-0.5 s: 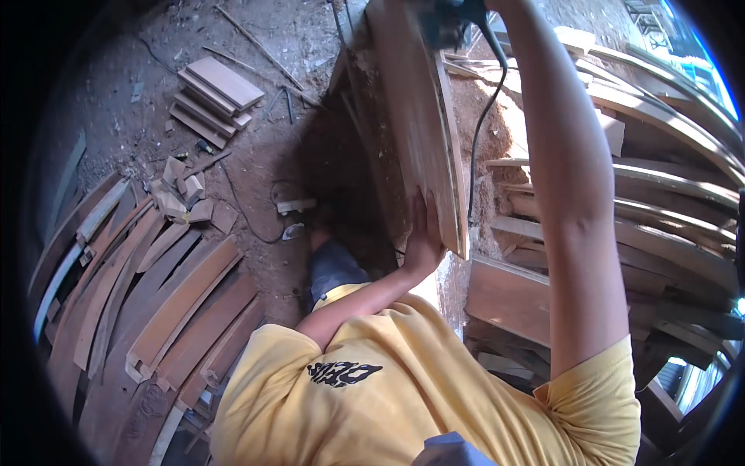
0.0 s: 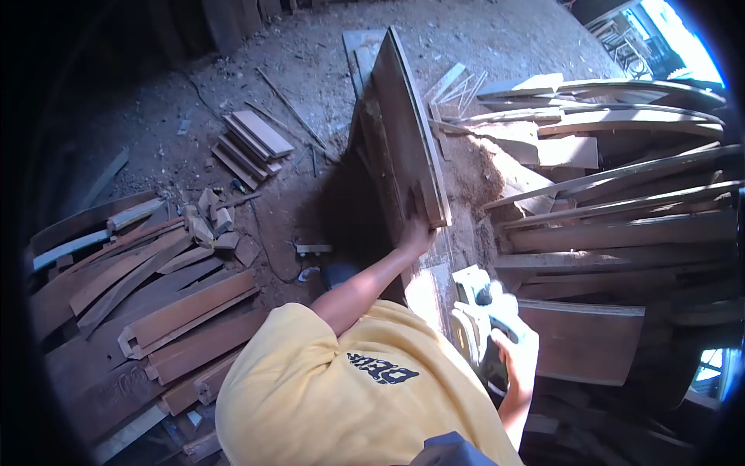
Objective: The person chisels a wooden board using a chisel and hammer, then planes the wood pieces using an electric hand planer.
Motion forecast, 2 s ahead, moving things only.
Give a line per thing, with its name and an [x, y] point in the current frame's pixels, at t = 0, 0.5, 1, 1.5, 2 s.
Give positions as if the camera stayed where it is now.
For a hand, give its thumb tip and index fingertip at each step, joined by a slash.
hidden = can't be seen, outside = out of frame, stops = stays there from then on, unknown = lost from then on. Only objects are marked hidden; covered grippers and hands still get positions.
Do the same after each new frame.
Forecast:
wooden boards held together: [410, 128] [402, 93] [397, 95] [395, 98] [407, 113]
teal electric hand planer: [483, 320] [476, 355] [463, 335] [458, 325] [456, 316]
left hand: [438, 224]/[415, 187] [431, 93]/[422, 101] [427, 110]/[415, 109] [421, 107]/[411, 109] [423, 185]/[395, 141]
right hand: [493, 332]/[496, 318] [467, 366]/[471, 359] [464, 345]/[462, 333] [450, 338]/[454, 328] [449, 327]/[473, 313]

